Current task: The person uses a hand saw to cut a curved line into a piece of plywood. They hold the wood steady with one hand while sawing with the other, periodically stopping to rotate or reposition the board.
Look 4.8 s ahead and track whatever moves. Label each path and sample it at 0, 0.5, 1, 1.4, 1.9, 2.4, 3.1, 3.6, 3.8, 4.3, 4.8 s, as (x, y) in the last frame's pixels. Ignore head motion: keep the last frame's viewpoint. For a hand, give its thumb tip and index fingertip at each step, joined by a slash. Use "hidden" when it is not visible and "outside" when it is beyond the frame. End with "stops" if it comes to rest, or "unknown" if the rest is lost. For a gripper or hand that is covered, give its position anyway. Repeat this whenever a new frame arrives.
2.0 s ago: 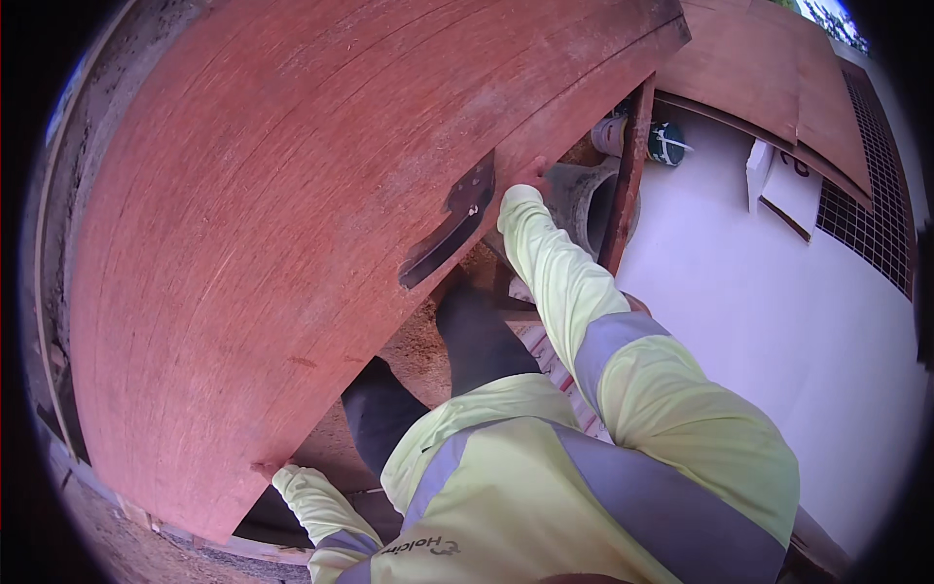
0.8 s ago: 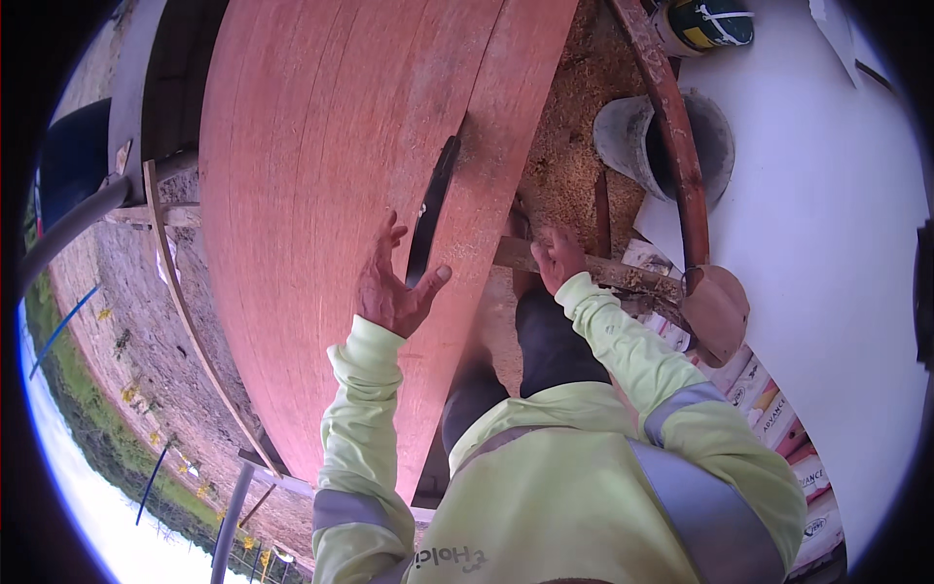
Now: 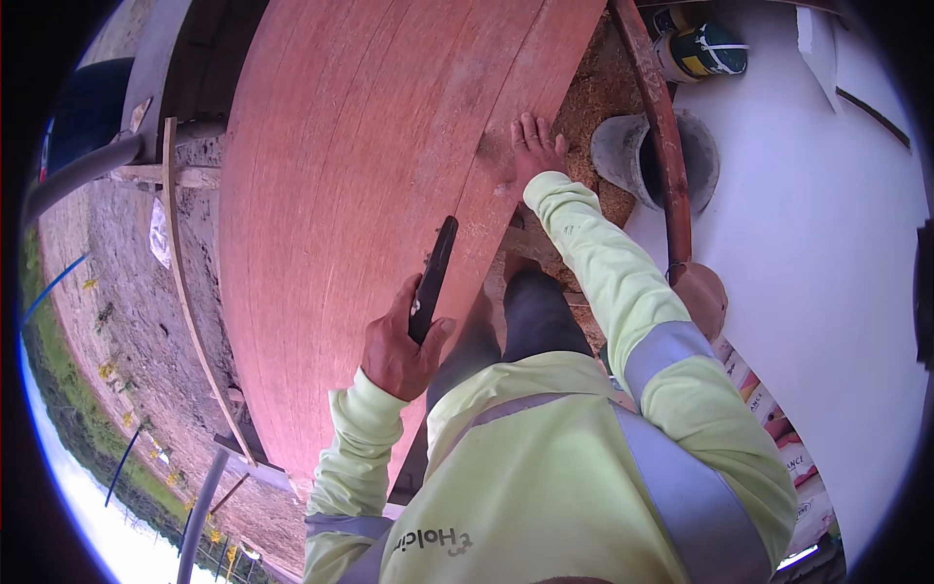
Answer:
hand saw with black handle: (442, 245) (441, 279) (463, 211) (478, 165) (468, 201) (457, 237) (473, 167) (466, 188) (465, 192) (468, 183) (474, 162)
left hand: (451, 320)/(420, 277) (439, 377)/(421, 335) (460, 288)/(447, 267) (477, 200)/(467, 176) (464, 271)/(452, 242) (445, 333)/(434, 292) (469, 201)/(464, 178) (458, 227)/(454, 194) (462, 236)/(455, 202) (469, 233)/(460, 196) (467, 202)/(458, 169)
right hand: (504, 186)/(519, 121) (431, 350)/(408, 331) (448, 265)/(440, 252) (466, 175)/(456, 163) (458, 238)/(442, 226) (439, 294)/(426, 284) (458, 185)/(453, 172) (456, 202)/(445, 187) (453, 213)/(447, 196) (458, 211)/(452, 195) (460, 190)/(453, 171)

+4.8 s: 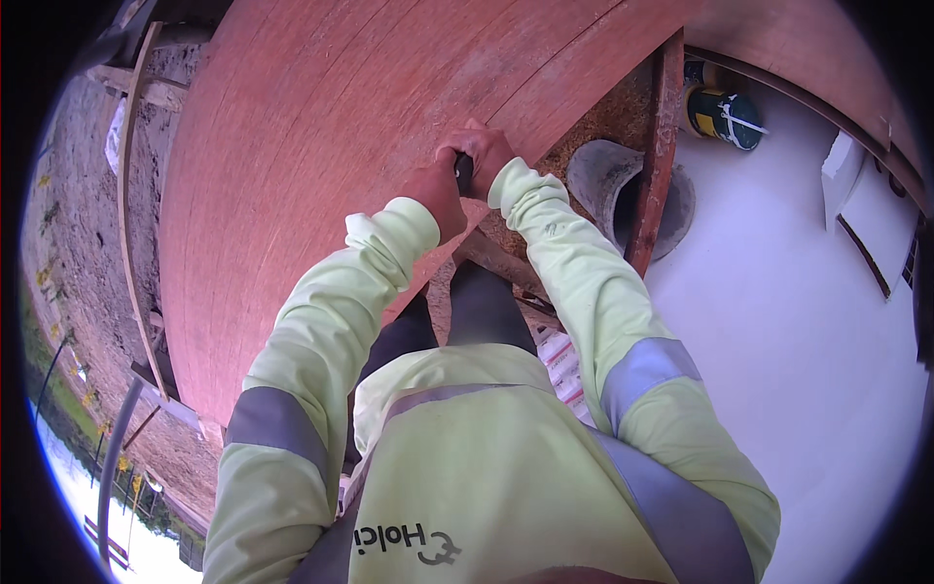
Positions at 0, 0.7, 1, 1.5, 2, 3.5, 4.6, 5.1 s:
hand saw with black handle: (466, 164) (432, 215) (434, 199) (428, 225) (420, 250) (418, 244) (402, 273) (415, 245)
left hand: (444, 203)/(446, 164) (401, 296)/(399, 253) (415, 244)/(421, 200) (393, 309)/(397, 262) (384, 347)/(380, 301) (387, 347)/(377, 293) (363, 367)/(360, 317) (381, 333)/(378, 278)
right hand: (440, 187)/(441, 165) (398, 264)/(394, 242) (414, 219)/(416, 195) (396, 274)/(393, 257) (386, 312)/(378, 294) (385, 305)/(369, 287) (365, 331)/(348, 304) (380, 300)/(364, 273)

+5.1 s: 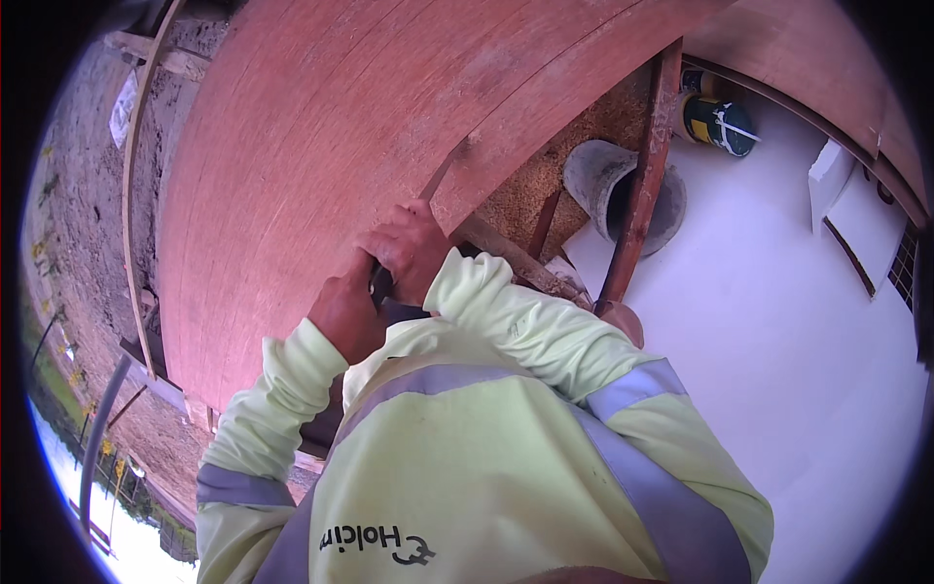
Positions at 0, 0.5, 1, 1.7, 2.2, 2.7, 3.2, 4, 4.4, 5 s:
hand saw with black handle: (413, 219) (415, 208) (445, 169) (451, 167) (438, 167) (418, 216) (408, 237) (443, 180) (432, 186) (446, 168)
left hand: (377, 304)/(376, 251) (391, 267)/(389, 221) (441, 205)/(435, 168) (435, 200)/(440, 157) (421, 215)/(430, 171) (398, 261)/(407, 213) (374, 326)/(378, 270) (419, 224)/(427, 184) (410, 240)/(415, 202) (421, 214)/(425, 185)
right hand: (377, 273)/(363, 245) (391, 239)/(374, 210) (431, 176)/(426, 153) (433, 178)/(432, 159) (420, 193)/(420, 174) (407, 235)/(400, 218) (387, 279)/(375, 262) (430, 186)/(427, 168) (414, 204)/(410, 191) (421, 191)/(420, 175)

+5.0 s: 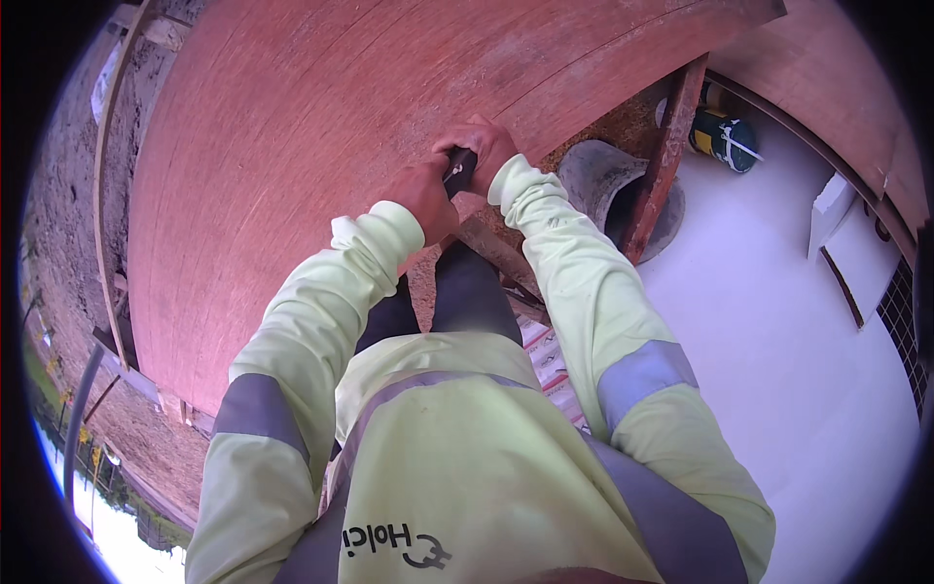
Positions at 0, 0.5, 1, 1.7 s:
hand saw with black handle: (461, 165) (442, 183) (427, 220) (452, 176)
left hand: (430, 212)/(436, 180) (410, 231)/(424, 197) (393, 269)/(405, 225) (422, 221)/(434, 187)
right hand: (432, 187)/(433, 169) (418, 201)/(417, 183) (402, 241)/(398, 220) (430, 193)/(427, 177)

